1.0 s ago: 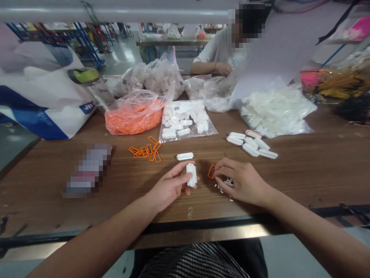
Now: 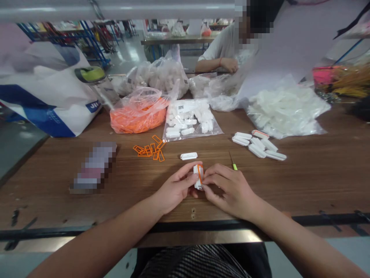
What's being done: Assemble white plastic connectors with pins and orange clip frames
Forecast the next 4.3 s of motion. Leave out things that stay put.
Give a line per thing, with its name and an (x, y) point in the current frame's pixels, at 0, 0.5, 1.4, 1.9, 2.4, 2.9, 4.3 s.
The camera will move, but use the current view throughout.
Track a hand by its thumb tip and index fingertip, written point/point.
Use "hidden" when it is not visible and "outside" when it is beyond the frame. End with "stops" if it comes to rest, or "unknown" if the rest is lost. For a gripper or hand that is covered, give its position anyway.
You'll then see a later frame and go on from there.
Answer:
white plastic connector: (198, 177) (198, 176) (199, 175) (198, 176) (199, 176) (198, 174) (201, 184)
orange clip frame: (200, 175) (199, 175) (200, 175) (198, 176) (199, 176) (198, 173) (202, 184)
right hand: (207, 184)/(203, 188) (205, 188)/(202, 187) (207, 186)/(203, 190) (204, 188)/(203, 189) (206, 190)/(204, 191) (209, 189)/(204, 188) (206, 175)/(204, 177)

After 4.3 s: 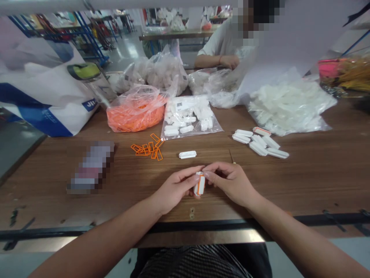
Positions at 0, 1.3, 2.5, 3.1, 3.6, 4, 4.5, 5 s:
white plastic connector: (199, 184) (198, 176) stops
orange clip frame: (201, 184) (198, 176) (194, 173) (195, 174) stops
green-handled pick tool: (234, 161) (234, 161) (235, 169) (241, 161) (258, 152) (231, 184) stops
left hand: (201, 176)/(206, 168) (199, 173)/(201, 164) (194, 172)/(198, 160) (195, 175)/(199, 161) (195, 174)/(199, 161) (194, 173)/(196, 161) (195, 174)/(196, 163) (198, 176)/(198, 162)
right hand: (204, 175)/(203, 177) (204, 178)/(201, 165) (238, 162)/(229, 162) (246, 156)/(247, 159) (244, 152)/(248, 158) (224, 170)/(222, 187) (218, 170)/(217, 186) (221, 171)/(219, 189)

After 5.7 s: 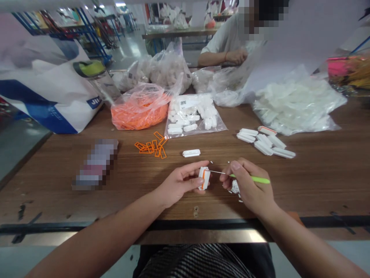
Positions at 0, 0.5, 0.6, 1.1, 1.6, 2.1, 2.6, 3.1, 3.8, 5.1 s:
white plastic connector: (203, 178) (203, 178) (203, 177) (199, 169) (200, 169) (199, 169) (201, 174) (204, 174) (260, 140) (258, 135)
orange clip frame: (205, 178) (203, 178) (203, 177) (199, 169) (200, 169) (199, 169) (201, 174) (204, 174) hidden (257, 137)
green-handled pick tool: (240, 177) (240, 178) (240, 178) (232, 204) (238, 191) (238, 183) (237, 179) (242, 161) stops
bunch of orange clip frames: (154, 146) (154, 146) (154, 146) (154, 146) (154, 146) (154, 146) (154, 146) (154, 146) (154, 146) (168, 161)
left hand: (206, 181)/(209, 163) (203, 178)/(208, 162) (203, 176)/(209, 162) (200, 170)/(203, 158) (201, 176)/(201, 158) (201, 178)/(201, 158) (203, 184)/(206, 163) (207, 185)/(205, 162) (176, 150)/(175, 144) (184, 155)/(180, 160)
right hand: (232, 163)/(227, 179) (231, 164)/(226, 179) (231, 165)/(225, 179) (220, 189)/(219, 201) (225, 177)/(221, 192) (225, 171)/(222, 187) (228, 167)/(224, 182) (248, 157)/(234, 155) (266, 140)/(265, 138) (284, 136)/(282, 138)

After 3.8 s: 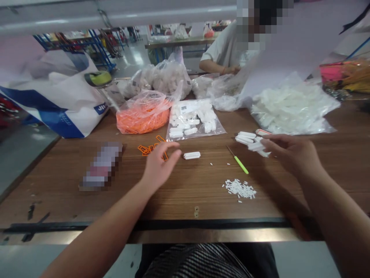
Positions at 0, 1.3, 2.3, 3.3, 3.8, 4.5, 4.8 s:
bunch of orange clip frames: (155, 148) (170, 163) (304, 192) (284, 183) stops
orange clip frame: hidden (145, 162) (145, 162) (149, 163) (186, 209) hidden hidden
left hand: (177, 152)/(176, 147) (184, 157)/(181, 162) (293, 181)/(290, 181) (150, 164)/(150, 167) (196, 199)/(191, 195) (175, 168)/(175, 173) (186, 164)/(183, 153)
right hand: (263, 142)/(263, 141) (280, 139)/(278, 140) (332, 132)/(319, 135) (304, 136)/(298, 139) (195, 207)/(185, 204) (264, 153)/(260, 154) (230, 136)/(228, 140)

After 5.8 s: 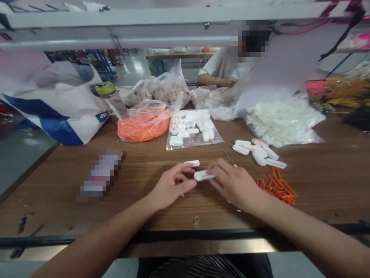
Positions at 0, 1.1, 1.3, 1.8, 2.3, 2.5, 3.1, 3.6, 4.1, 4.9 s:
white plastic connector: (204, 175) (206, 195) (207, 196) (199, 190) (202, 191) (202, 191) (202, 192) (202, 191) (199, 193) (199, 193)
left hand: (192, 180)/(193, 167) (192, 194)/(203, 191) (193, 197)/(206, 195) (198, 194)/(200, 187) (200, 195)/(202, 189) (200, 195)/(202, 188) (200, 195)/(202, 188) (200, 195)/(202, 189) (201, 196)/(198, 192) (197, 195)/(196, 193)
right hand: (212, 173)/(207, 174) (211, 194)/(210, 190) (211, 196)/(208, 193) (243, 181)/(246, 189) (250, 189)/(248, 195) (250, 185)/(246, 190) (246, 186)/(251, 197) (250, 189)/(253, 197) (203, 190)/(204, 196) (201, 190)/(203, 195)

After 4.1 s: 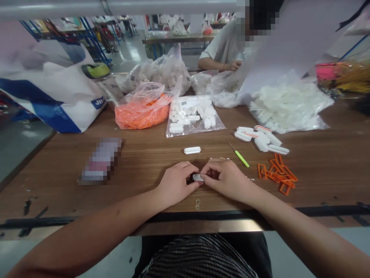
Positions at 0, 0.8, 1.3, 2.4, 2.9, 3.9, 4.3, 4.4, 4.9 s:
small white pin: (232, 157) (232, 157) (232, 157) (232, 157) (230, 162) (204, 170) hidden hidden hidden
right hand: (203, 175)/(204, 181) (201, 175)/(203, 180) (201, 178)/(204, 185) (232, 154)/(234, 162) (233, 163)/(232, 169) (208, 170)/(209, 176) (200, 172)/(201, 177) (199, 172)/(200, 178) (200, 178)/(201, 182)

